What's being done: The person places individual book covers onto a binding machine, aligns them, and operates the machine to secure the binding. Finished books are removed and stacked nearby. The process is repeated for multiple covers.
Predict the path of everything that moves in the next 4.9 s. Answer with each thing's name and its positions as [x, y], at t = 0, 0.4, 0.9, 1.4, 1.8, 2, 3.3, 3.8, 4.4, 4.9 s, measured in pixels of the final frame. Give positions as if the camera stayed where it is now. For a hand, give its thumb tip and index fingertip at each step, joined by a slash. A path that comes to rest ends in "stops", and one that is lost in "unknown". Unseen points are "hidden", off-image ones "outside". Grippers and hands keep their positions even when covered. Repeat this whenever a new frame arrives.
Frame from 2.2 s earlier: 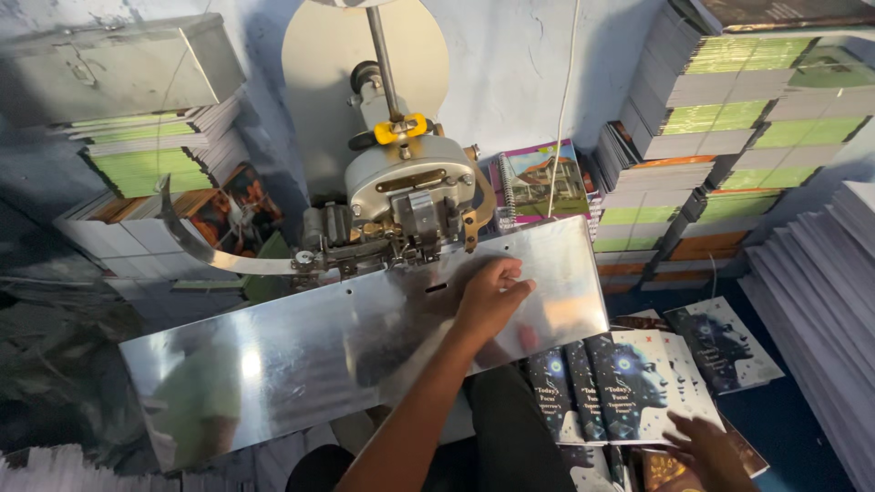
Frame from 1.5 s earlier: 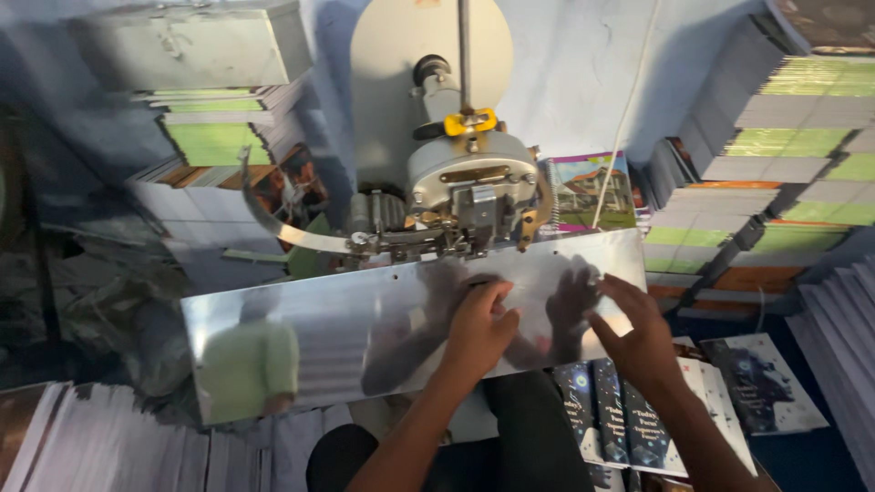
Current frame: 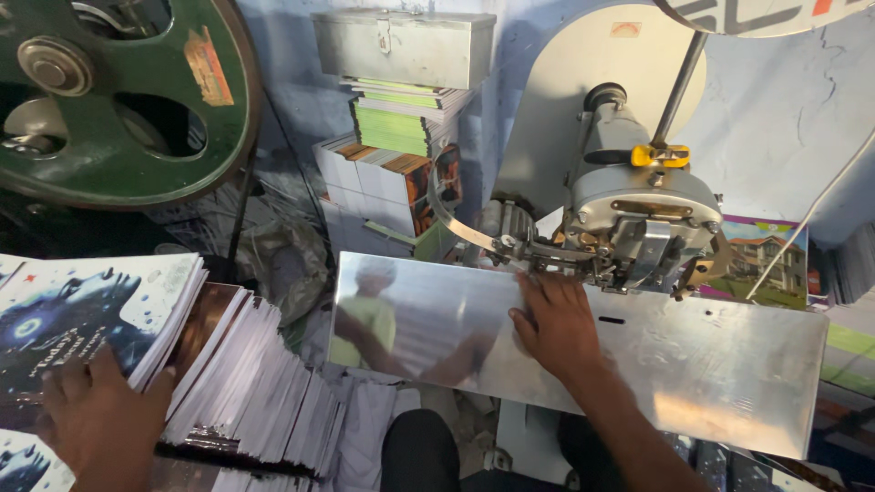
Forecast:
blue notebook with a face on the cover: [85, 325] [109, 326] [176, 346] [227, 359] [319, 353] [383, 360] [478, 384] [493, 384] [487, 384] [456, 371]
left hand: [165, 378]/[100, 354] [161, 387]/[158, 353] [242, 384]/[241, 353] [294, 406]/[283, 369] [302, 391]/[307, 368] [325, 324]/[304, 276] [436, 338]/[434, 304] [432, 332]/[418, 305] [403, 415]/[411, 388] [374, 414]/[379, 387]
right hand: [513, 314]/[521, 273] [517, 315]/[526, 275] [414, 366]/[418, 341] [313, 342]/[307, 336] [402, 354]/[394, 334] [454, 362]/[445, 340] [554, 397]/[543, 376] [573, 401]/[567, 374] [572, 398]/[560, 377] [586, 454]/[566, 386]

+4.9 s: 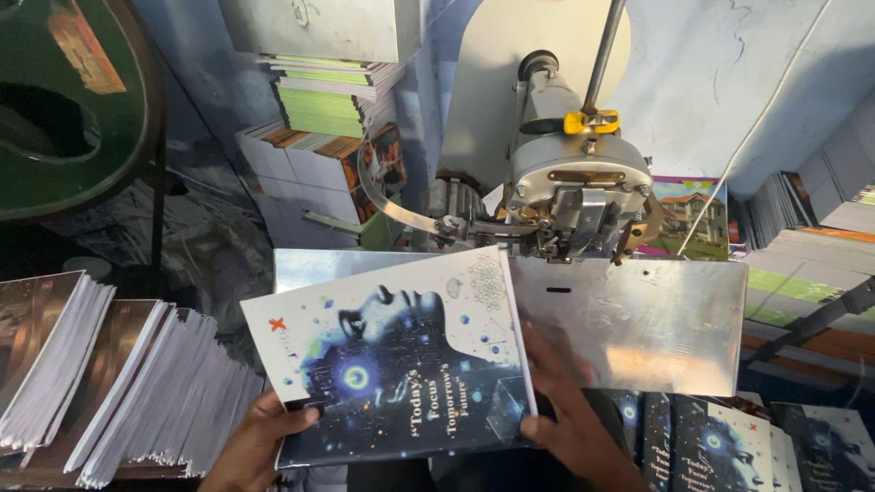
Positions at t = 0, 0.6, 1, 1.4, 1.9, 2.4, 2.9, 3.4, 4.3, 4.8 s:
blue notebook with a face on the cover: [396, 358] [318, 347] [264, 304] [317, 305] [373, 309] [412, 318] [450, 320] [458, 319] [494, 318] [498, 320]
left hand: [317, 414]/[322, 384] [201, 392]/[219, 361] [88, 319]/[160, 318] [215, 276]/[225, 266] [297, 261]/[299, 269] [341, 265]/[335, 279] [376, 268]/[366, 279] [385, 267]/[377, 280] [422, 267]/[400, 285] [426, 269]/[401, 289]
right hand: [524, 423]/[503, 358] [438, 420]/[420, 400] [373, 328]/[362, 320] [409, 284]/[399, 285] [451, 273]/[459, 287] [491, 272]/[503, 288] [529, 272]/[542, 294] [540, 273]/[555, 295] [577, 279]/[584, 244] [582, 282]/[590, 247]

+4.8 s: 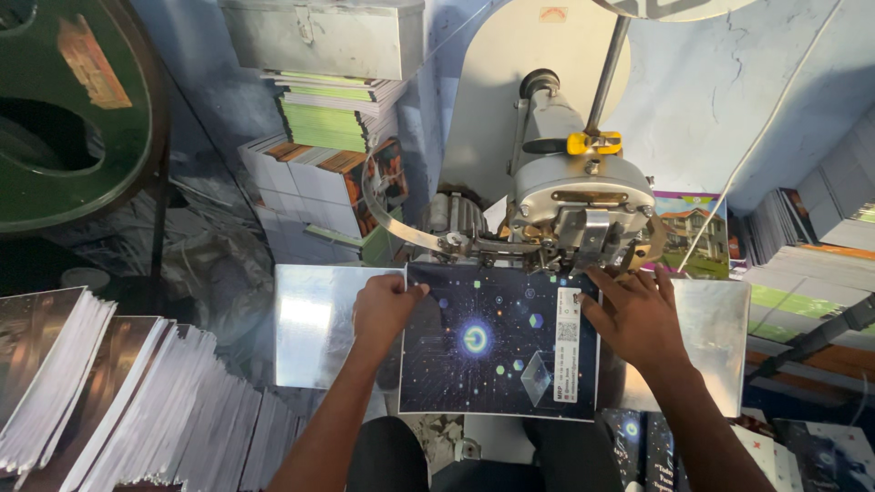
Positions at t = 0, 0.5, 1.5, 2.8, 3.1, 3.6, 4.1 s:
blue notebook with a face on the cover: [499, 342] [508, 340] [562, 343] [611, 346] [623, 347] stops
left hand: [426, 289]/[401, 308] [435, 288]/[411, 306] [489, 291]/[466, 312] [535, 300]/[509, 321] [537, 306]/[516, 329] [542, 308]/[522, 332] [541, 308]/[522, 333]
right hand: [583, 303]/[591, 268] [587, 300]/[596, 265] [598, 305]/[618, 274] [567, 301]/[587, 264] [578, 301]/[604, 269] stops

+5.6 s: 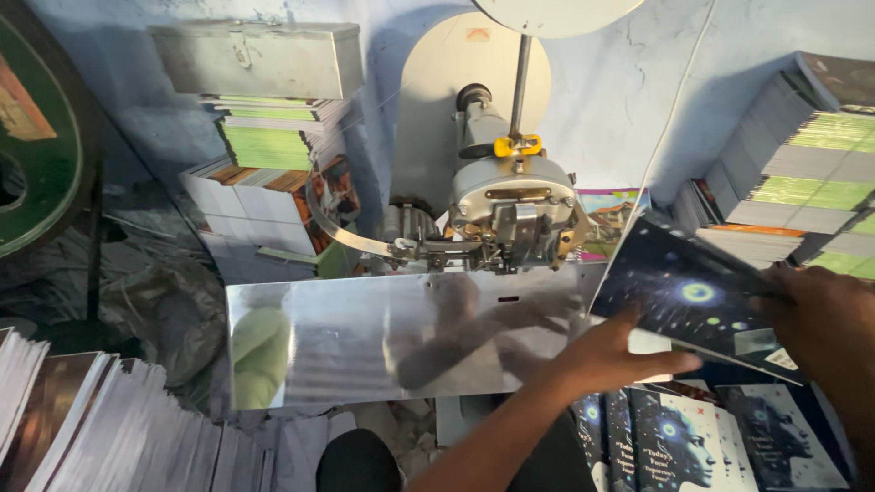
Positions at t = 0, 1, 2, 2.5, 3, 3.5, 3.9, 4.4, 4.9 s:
blue notebook with a face on the cover: [704, 297] [698, 287] [739, 296] [765, 310] [835, 366] [698, 436] [660, 426] stops
left hand: [690, 369]/[640, 303] [658, 285]/[669, 279] [664, 320]/[661, 301] [674, 322]/[671, 308] [598, 310]/[598, 291] [596, 314]/[599, 293] [596, 318]/[599, 296] [563, 344]/[563, 312] [444, 360]/[446, 325]
right hand: [759, 299]/[762, 296] [756, 378]/[734, 371] [790, 404]/[792, 385] [790, 427]/[807, 410] [860, 451]/[864, 441] [744, 479]/[765, 491] [752, 424]/[747, 425] [645, 353]/[668, 322] [509, 352]/[513, 309]

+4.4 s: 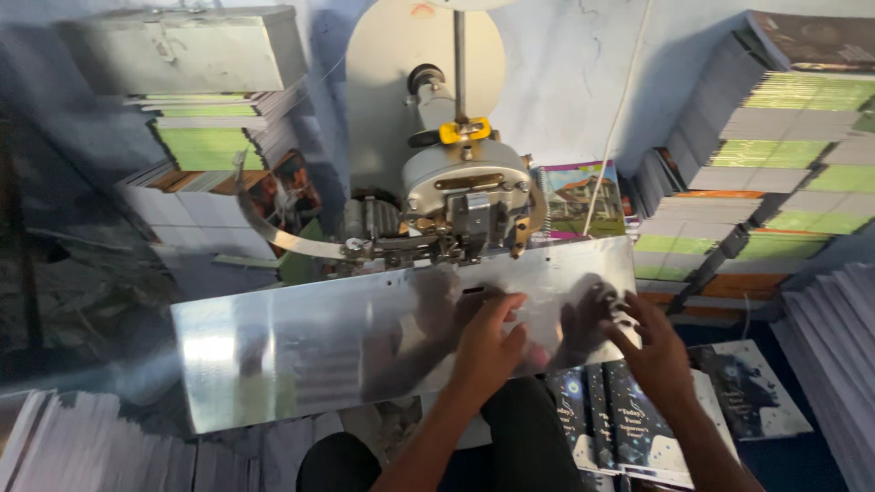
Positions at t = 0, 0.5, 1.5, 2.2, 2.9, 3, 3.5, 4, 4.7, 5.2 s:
brown notebook with a gold brain on the cover: hidden outside outside outside outside outside outside [92, 451] [210, 413] [226, 406]
left hand: [523, 329]/[522, 297] [403, 359]/[402, 323] outside outside outside outside outside [94, 416]/[57, 371] [204, 361]/[172, 327] [174, 371]/[155, 346]
right hand: [606, 328]/[628, 295] [470, 343]/[471, 298] [348, 328]/[338, 279] [341, 329]/[333, 281] [150, 451]/[174, 408] [122, 452]/[148, 434] [118, 467]/[111, 455] [253, 405]/[237, 383] [346, 381]/[330, 362] [361, 374]/[347, 356]

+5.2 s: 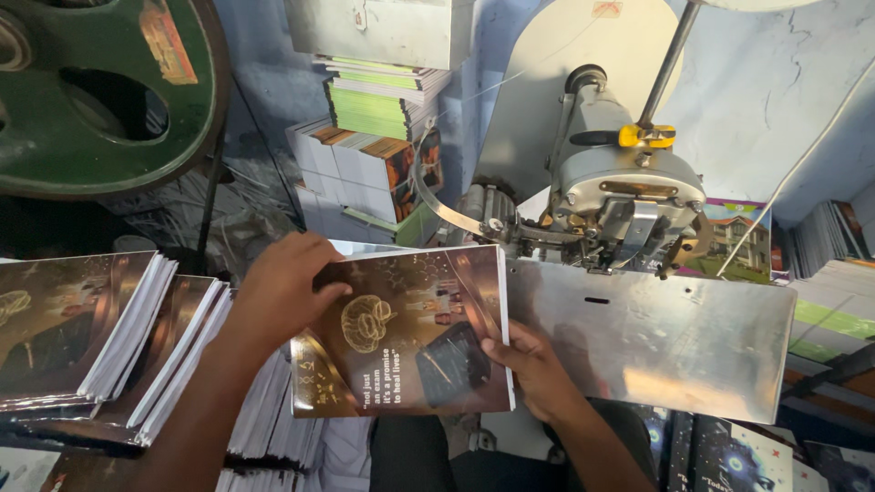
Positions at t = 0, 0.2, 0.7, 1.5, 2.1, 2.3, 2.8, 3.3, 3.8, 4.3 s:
brown notebook with a gold brain on the cover: [399, 333] [400, 332] [392, 326] [293, 294] [282, 306] [294, 286] [354, 298] [397, 308] [439, 317] [482, 324]
left hand: [346, 291]/[337, 265] [341, 296]/[329, 270] [289, 338]/[299, 331] [231, 382]/[235, 355] [151, 356]/[169, 355] [154, 316]/[188, 315] [262, 242]/[270, 241] [328, 249]/[326, 254] [375, 254]/[361, 271] [414, 261]/[394, 272]
right hand: [488, 346]/[475, 326] [486, 345]/[473, 327] [489, 339]/[476, 318] [434, 338]/[424, 289] [407, 365]/[397, 357] [406, 340]/[393, 326] [448, 281]/[440, 280] [475, 279]/[487, 297] [520, 284]/[533, 298] [567, 288]/[575, 303]

